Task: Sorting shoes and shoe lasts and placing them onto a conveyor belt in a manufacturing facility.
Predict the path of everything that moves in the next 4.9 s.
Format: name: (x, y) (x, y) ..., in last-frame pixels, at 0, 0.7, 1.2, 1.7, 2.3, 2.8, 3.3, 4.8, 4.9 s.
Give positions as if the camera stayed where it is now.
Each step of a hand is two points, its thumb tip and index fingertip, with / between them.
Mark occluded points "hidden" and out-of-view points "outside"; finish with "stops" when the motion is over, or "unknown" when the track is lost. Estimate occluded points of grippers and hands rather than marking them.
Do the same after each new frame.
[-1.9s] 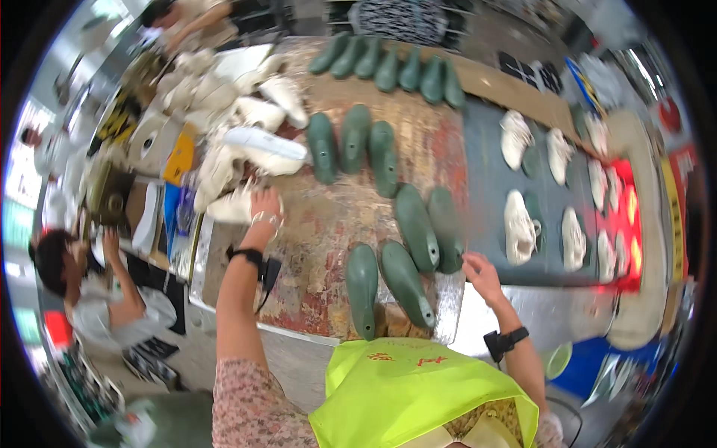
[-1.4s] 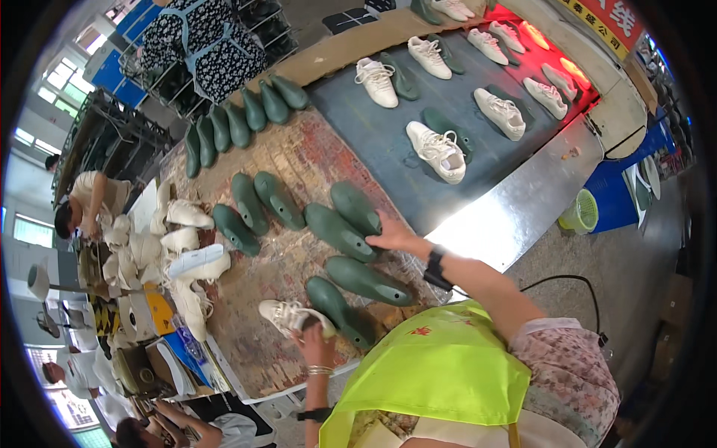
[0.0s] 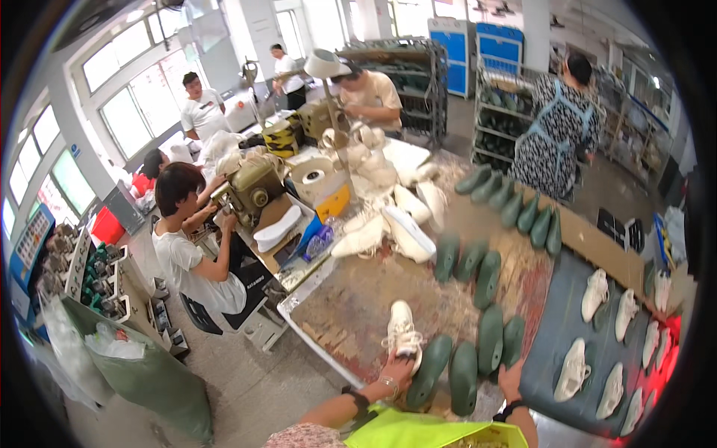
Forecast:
cream lace-up sneaker: (402, 334) (400, 330) (401, 332) (398, 335) (408, 336) (409, 338) (406, 341) (423, 339) (423, 339)
green plastic shoe last: (512, 340) (512, 340) (512, 340) (512, 340) (512, 340) (512, 340) (507, 350) (555, 358) (555, 358)
left hand: (411, 378)/(411, 365) (408, 373)/(406, 362) (413, 361)/(411, 357) (409, 373)/(408, 364) (407, 377)/(404, 368) (410, 376)/(408, 364) (409, 377)/(407, 364) (417, 299)/(415, 291) (418, 290)/(416, 278)
right hand: (502, 369)/(522, 359) (497, 375)/(514, 366) (497, 372)/(515, 362) (497, 374)/(516, 364) (498, 373)/(516, 361) (498, 377)/(516, 365) (499, 376)/(518, 365) (564, 284)/(571, 282) (565, 263)/(574, 258)

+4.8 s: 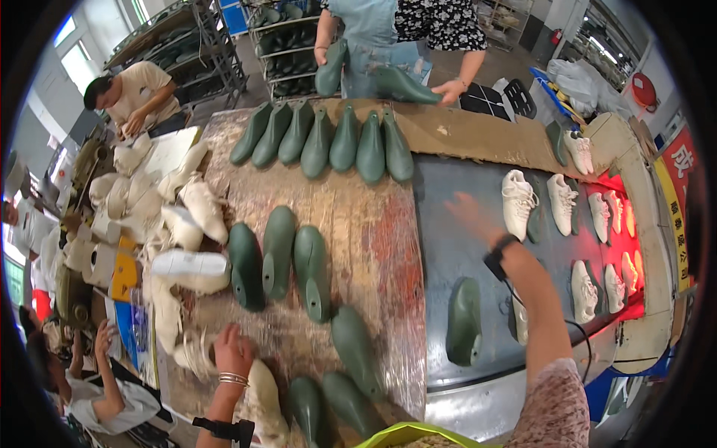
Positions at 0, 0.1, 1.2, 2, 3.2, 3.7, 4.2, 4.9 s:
cream lace-up sneaker: (264, 403) (264, 403) (264, 403) (264, 403) (264, 403) (269, 403) (307, 422) (487, 309)
cream lace-up sneaker: (204, 209) (204, 209) (204, 209) (413, 235) (478, 206) stops
left hand: (247, 345)/(241, 334) (246, 327)/(236, 313) (264, 309)/(249, 296) (252, 307)/(239, 295) (249, 302)/(235, 290) (264, 299)/(247, 287) (265, 314)/(267, 311) (236, 297)/(225, 289)
right hand: (445, 207)/(455, 195) (434, 177)/(447, 162) (231, 204)/(246, 186) (438, 263)/(444, 230) (437, 284)/(440, 265) (274, 430)/(257, 411) (331, 438)/(319, 436) (496, 330)/(493, 315)

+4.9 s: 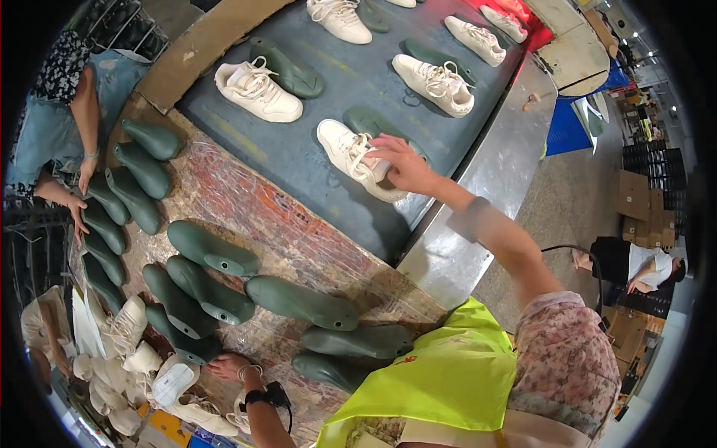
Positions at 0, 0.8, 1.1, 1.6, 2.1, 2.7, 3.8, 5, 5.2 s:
green plastic shoe last: (378, 127) (370, 130) (409, 127) stops
green plastic shoe last: (151, 138) (151, 138) (151, 138) (151, 138) (151, 138) (151, 138) (151, 138) (187, 140) (241, 99)
left hand: (215, 356)/(205, 360) (213, 334)/(203, 336) (229, 329)/(213, 322) (443, 367)/(436, 336) (575, 371)/(582, 349) (460, 364)/(454, 358) (240, 406)/(251, 396) (258, 356)/(242, 346) (263, 354)/(245, 346)
right hand: (393, 164)/(372, 157) (388, 155)/(390, 130) (429, 217)/(428, 210) (418, 329)/(397, 331) (516, 361)/(486, 371) (434, 366)/(407, 380) (359, 445)/(348, 434) (178, 133)/(190, 117) (228, 103)/(238, 89)

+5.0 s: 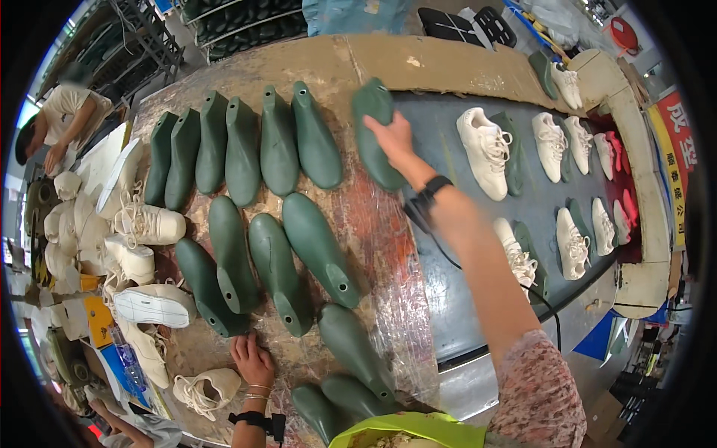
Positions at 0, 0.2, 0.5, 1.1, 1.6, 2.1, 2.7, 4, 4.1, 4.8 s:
green plastic shoe last: (376, 132) (436, 144) (450, 156) (454, 170) stops
green plastic shoe last: (320, 249) (320, 249) (320, 249) (320, 249) (320, 249) (320, 249) (324, 243) (480, 274) stops
cream lace-up sneaker: (149, 224) (149, 224) (149, 224) (149, 224) (300, 153) (425, 147) (451, 144) stops
cream lace-up sneaker: hidden hidden hidden hidden hidden hidden (276, 347) (243, 368) (255, 378) (456, 299)
left hand: (260, 351)/(254, 333) (264, 352)/(255, 334) (272, 345)/(262, 327) (282, 344)/(270, 329) (270, 344)/(261, 328) (268, 350)/(258, 333) (266, 337)/(256, 321) (270, 334)/(262, 318) (272, 331)/(265, 316) (258, 339)/(254, 322)
right hand: (370, 118)/(385, 114) (422, 136)/(435, 131) (436, 126)/(454, 110) (179, 233)/(157, 201) (346, 204)/(356, 150) (416, 187)/(428, 159) (338, 274)/(359, 236) (278, 396)/(235, 358) (287, 402)/(240, 371) (472, 306)/(451, 311)

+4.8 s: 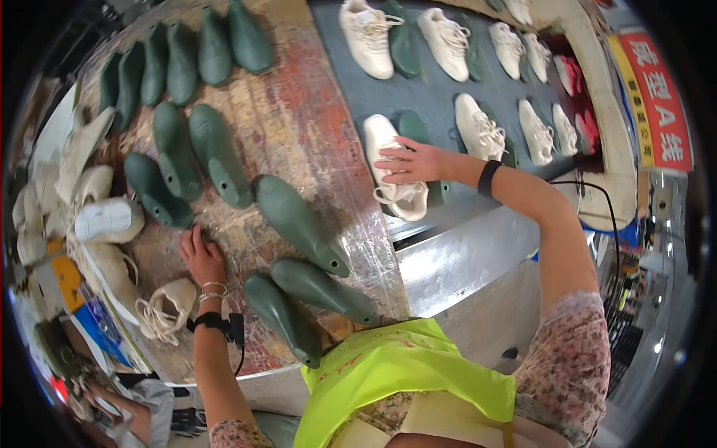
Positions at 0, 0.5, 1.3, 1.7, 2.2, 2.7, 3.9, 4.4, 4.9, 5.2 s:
cream lace-up sneaker: (479, 128) (479, 128) (489, 137) (512, 158) stops
green plastic shoe last: (417, 140) (421, 148) (457, 170) stops
cream lace-up sneaker: (394, 168) (425, 175) stops
left hand: (206, 244)/(198, 224) (203, 247)/(193, 228) (202, 244)/(190, 228) (205, 240)/(198, 221) (212, 230)/(202, 217) (221, 234)/(209, 217) (311, 324)/(271, 310) (294, 281)/(255, 266) stops
right hand: (412, 174)/(390, 178) (424, 191)/(439, 167) (480, 159)/(488, 150) (392, 233)/(391, 206) (332, 287)/(351, 245) (338, 296)/(357, 251) (330, 288)/(350, 245) (332, 282)/(355, 235) (333, 285)/(354, 239) (342, 275)/(358, 232)

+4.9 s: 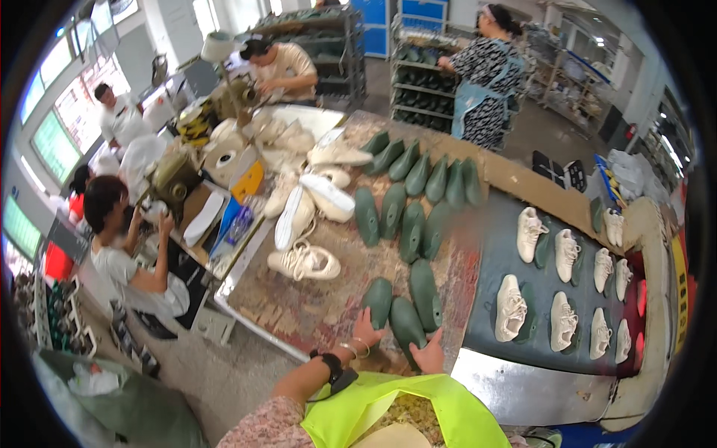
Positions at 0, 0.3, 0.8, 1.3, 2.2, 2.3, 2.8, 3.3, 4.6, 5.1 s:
green plastic shoe last: (407, 329) (407, 329) (407, 329) (407, 329) (407, 329) (407, 329) (407, 329) (434, 365) (496, 304) (496, 304)
green plastic shoe last: (472, 181) (472, 181) (472, 181) (472, 181) (472, 181) (472, 181) (472, 181) (472, 181) (481, 168) (484, 196)
left hand: (384, 331)/(366, 306) (389, 332)/(371, 306) (392, 330)/(374, 303) (393, 329)/(375, 304) (394, 331)/(376, 306) (394, 332)/(377, 307) (394, 336)/(377, 312) (376, 335)/(363, 310) (354, 271)/(350, 256) (362, 273)/(357, 258)
right hand: (412, 345)/(444, 327) (419, 346)/(448, 325) (420, 342)/(450, 322) (421, 342)/(451, 322) (424, 345)/(453, 324) (425, 346)/(454, 325) (422, 352)/(453, 333) (442, 378)/(439, 374) (472, 193)/(484, 188) (499, 216)/(513, 213)

